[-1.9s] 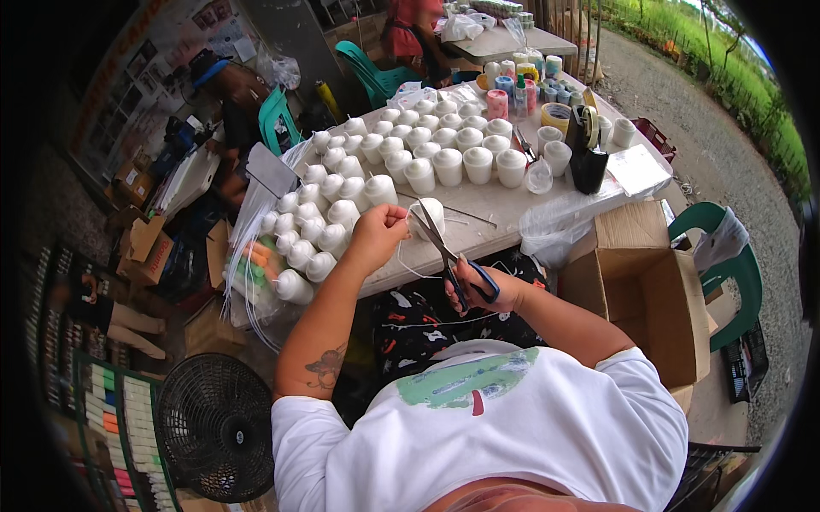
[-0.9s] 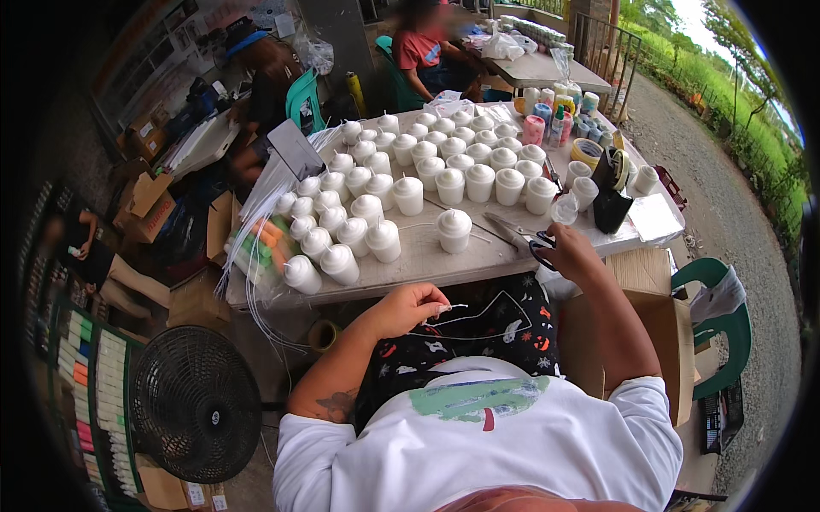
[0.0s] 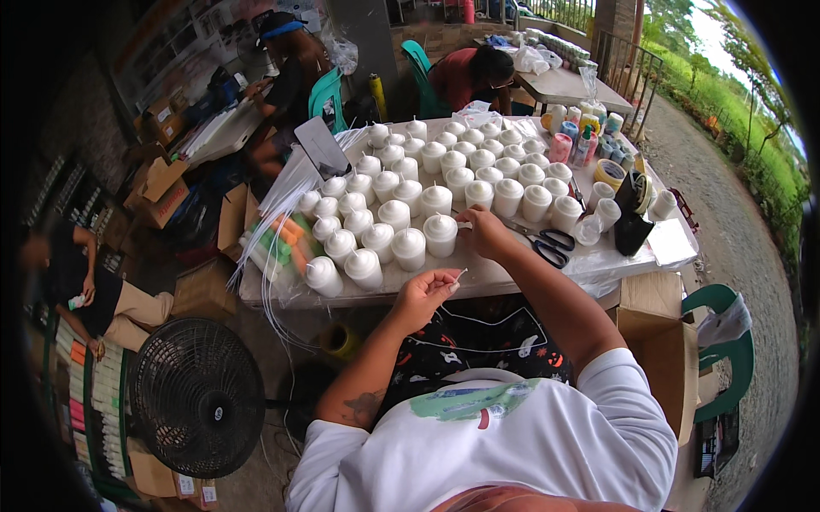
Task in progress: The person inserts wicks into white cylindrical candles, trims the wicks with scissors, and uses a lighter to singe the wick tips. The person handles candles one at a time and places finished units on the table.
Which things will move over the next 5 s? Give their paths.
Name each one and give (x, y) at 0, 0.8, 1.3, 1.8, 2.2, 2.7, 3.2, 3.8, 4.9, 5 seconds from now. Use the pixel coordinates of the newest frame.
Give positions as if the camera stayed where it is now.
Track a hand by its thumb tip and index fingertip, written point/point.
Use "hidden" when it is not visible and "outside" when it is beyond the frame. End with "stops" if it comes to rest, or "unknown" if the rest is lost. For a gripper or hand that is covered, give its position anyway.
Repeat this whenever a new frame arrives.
white cylindrical candle: (606, 212) (606, 212) (606, 212) (606, 212) (606, 209) (508, 228) (461, 254) (470, 255) (485, 265) (485, 264)
long white wick string: (451, 292) (506, 289) (531, 298) (661, 330) (653, 322) (613, 293) (525, 291) (521, 293) (512, 288) (512, 288)
left hand: (452, 286)/(454, 283) (500, 275)/(499, 268) (499, 262)/(497, 259) (599, 223)/(589, 190) (610, 224)/(603, 192) (476, 197)/(522, 223) (420, 232)/(470, 245) (430, 233)/(475, 242) (455, 248)/(468, 240) (457, 253)/(468, 238)
right hand: (460, 234)/(456, 221) (501, 304)/(494, 292) (537, 313)/(529, 314) (672, 311)/(667, 300) (661, 315)/(657, 311) (621, 302)/(628, 296) (541, 304)/(543, 293) (541, 305)/(540, 296) (515, 299)/(513, 286) (515, 296)/(515, 284)

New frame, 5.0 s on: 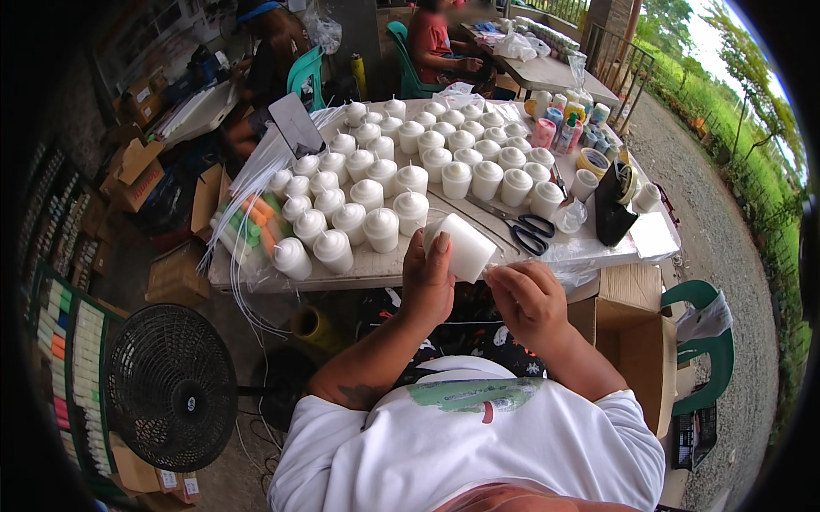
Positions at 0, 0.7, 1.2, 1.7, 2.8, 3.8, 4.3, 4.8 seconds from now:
white cylindrical candle: (463, 248) (509, 260) (560, 257) (460, 317) (475, 227) stops
long white wick string: (491, 274) (479, 246) (335, 273) (422, 329) (524, 251) (513, 251) (522, 251) (520, 254)
left hand: (434, 235)/(446, 221) (491, 263)/(489, 223) (157, 298)/(163, 280) (439, 352)/(426, 276) (454, 236)/(474, 206) (510, 244)/(517, 245) (518, 254)/(516, 252) (513, 258)/(509, 257)
right hand: (494, 283)/(494, 270) (486, 290)/(513, 233) (555, 277)/(565, 232) (482, 311)/(458, 291) (535, 256)/(529, 251) (522, 258)/(514, 252) (527, 262)/(528, 255) (532, 259)/(530, 252)

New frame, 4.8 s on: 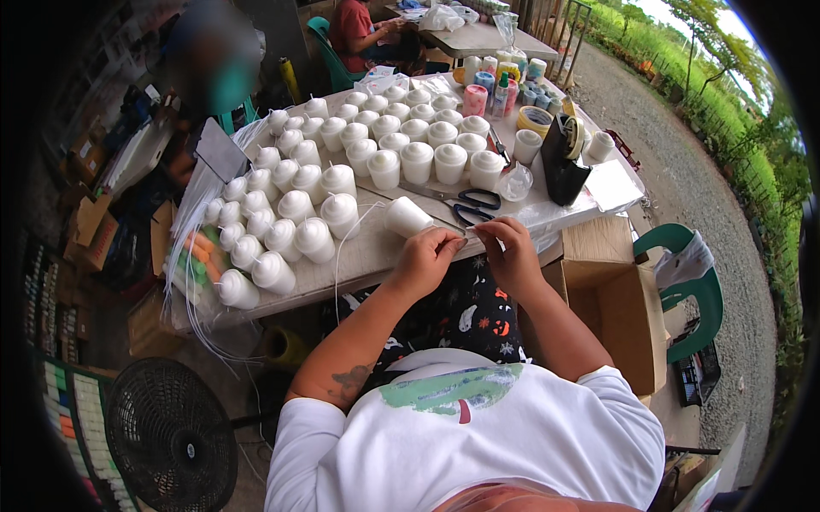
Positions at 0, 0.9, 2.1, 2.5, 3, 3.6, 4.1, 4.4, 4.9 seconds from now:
white cylindrical candle: (409, 218) (409, 218) (409, 218) (409, 218) (409, 218) (404, 215) (431, 252) (416, 264) (395, 259)
long white wick string: (466, 234) (447, 248) (452, 248) (453, 241) (448, 236) (439, 224) (369, 346) (398, 338) (390, 337)
left hand: (458, 240)/(454, 240) (446, 233)/(443, 228) (449, 237)/(438, 243) (447, 232)/(434, 243) (446, 233)/(437, 243) (391, 216)/(408, 191) (447, 269)/(428, 215) (445, 284)/(414, 220) (421, 274)/(397, 234)
right hand: (479, 237)/(476, 230) (456, 249)/(448, 253) (458, 251)/(451, 253) (461, 250)/(461, 243) (456, 248)/(455, 239) (493, 230)/(483, 209) (417, 271)/(410, 246) (413, 280)/(408, 267) (474, 211)/(472, 203)

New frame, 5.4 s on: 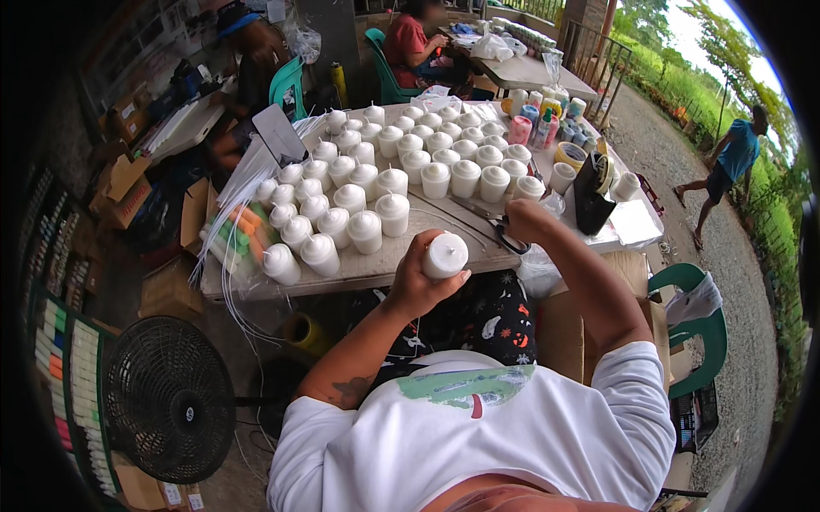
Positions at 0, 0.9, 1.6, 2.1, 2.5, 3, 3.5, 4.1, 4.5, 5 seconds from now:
dark-handled scissors: (496, 221) (512, 237) (617, 287) (590, 273) (626, 286) (512, 282) (531, 285) (512, 241) (517, 242) (606, 271)
white cylindrical candle: (445, 256) (449, 256) (464, 254) (472, 257) (463, 253) (458, 238) (508, 218) stops
long white wick string: (418, 333) (419, 331) (419, 333) (425, 334) (422, 334) hidden hidden (471, 195) (470, 191) (471, 340)
left hand: (462, 276)/(445, 237) (466, 276)/(450, 240) (470, 272)/(460, 232) (470, 274)/(467, 232) (468, 271)/(463, 228) (450, 260)/(444, 222) (490, 233)/(497, 189) (477, 196)/(469, 198) (471, 192)/(464, 195) (560, 337)/(572, 318)
right hand: (515, 230)/(511, 217) (530, 256)/(523, 229) (575, 286)/(617, 247) (560, 291)/(597, 250) (542, 286)/(576, 243) (503, 311)/(503, 272) (525, 299)/(513, 278) (520, 244)/(492, 249) (513, 251)/(497, 255) (598, 295)/(603, 272)

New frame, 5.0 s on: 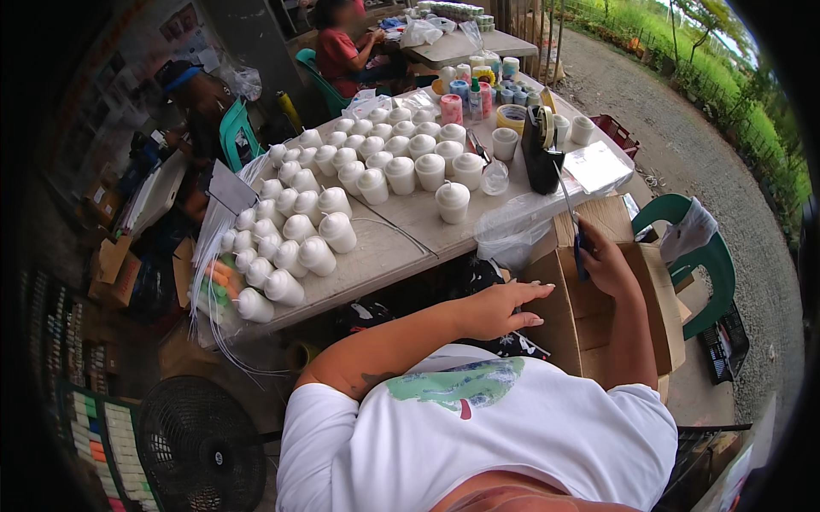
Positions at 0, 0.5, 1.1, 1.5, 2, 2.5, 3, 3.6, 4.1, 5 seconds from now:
dark-handled scissors: (574, 228) (527, 219) (476, 210) stops
white cylindrical candle: (452, 202) (447, 199) (381, 232) (384, 232) (381, 223) stops
red utility knife: (478, 147) (478, 147) (478, 147) (479, 146) (479, 95) (545, 189) (537, 219) (469, 223) (458, 215) (461, 212)
clear plastic cup: (495, 178) (495, 178) (495, 178) (495, 178) (495, 178) (495, 178) (481, 208) (433, 224) (426, 217) (419, 216)
left hand: (531, 312)/(542, 288) (459, 216)/(431, 183) (409, 242)/(364, 211) (407, 250)/(363, 216) (414, 252)/(376, 225) (508, 203)/(485, 158) (486, 224)/(481, 183) (438, 232)/(434, 197) (434, 232)/(424, 194) (434, 231)/(420, 197)
right hand: (571, 256)/(572, 230) (541, 233)/(538, 217) (497, 145)/(500, 142) (489, 164)/(497, 161) (494, 112)/(501, 117) (556, 216)/(546, 192) (555, 263)/(550, 226) (500, 276)/(480, 229) (475, 241)/(468, 224) (485, 250)/(468, 223)

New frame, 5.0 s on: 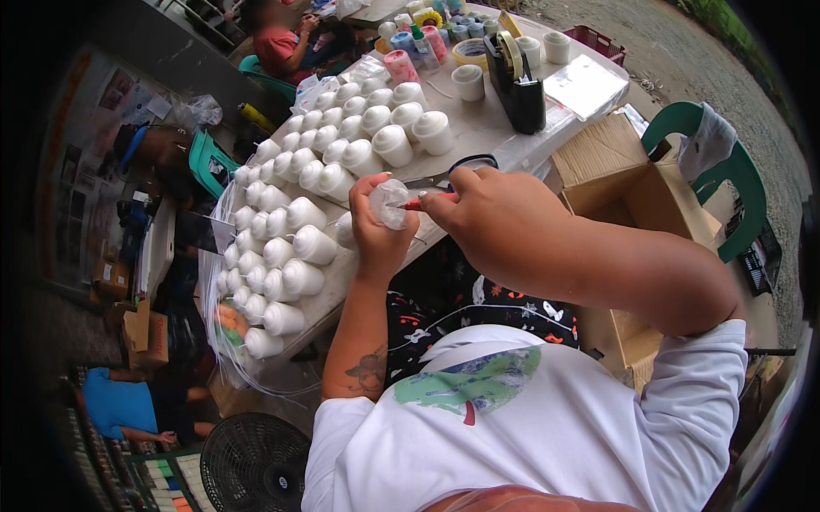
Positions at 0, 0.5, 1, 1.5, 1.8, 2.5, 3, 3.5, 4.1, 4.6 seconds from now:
red utility knife: (418, 204) (415, 216) (418, 210) (409, 212) (408, 216) (398, 213) (395, 211) (383, 204) (390, 192) (377, 203)
clear plastic cup: (389, 204) (389, 206) (397, 204) (396, 207) (387, 206) (384, 202) (386, 199) (375, 203) (379, 202) (371, 202)
left hand: (412, 214)/(385, 182) (417, 217)/(382, 182) (422, 213)/(388, 177) (418, 220)/(389, 182) (417, 219)/(382, 178) (412, 207)/(375, 175) (404, 204)/(371, 181) (401, 202)/(365, 175) (402, 206)/(368, 174) (395, 201)/(359, 172)
right hand: (465, 235)/(437, 206) (456, 250)/(430, 220) (459, 242)/(449, 226) (456, 240)/(443, 221) (453, 247)/(429, 216) (438, 251)/(410, 218) (429, 233)/(420, 215) (432, 239)/(405, 209) (445, 233)/(412, 190) (434, 235)/(403, 205)

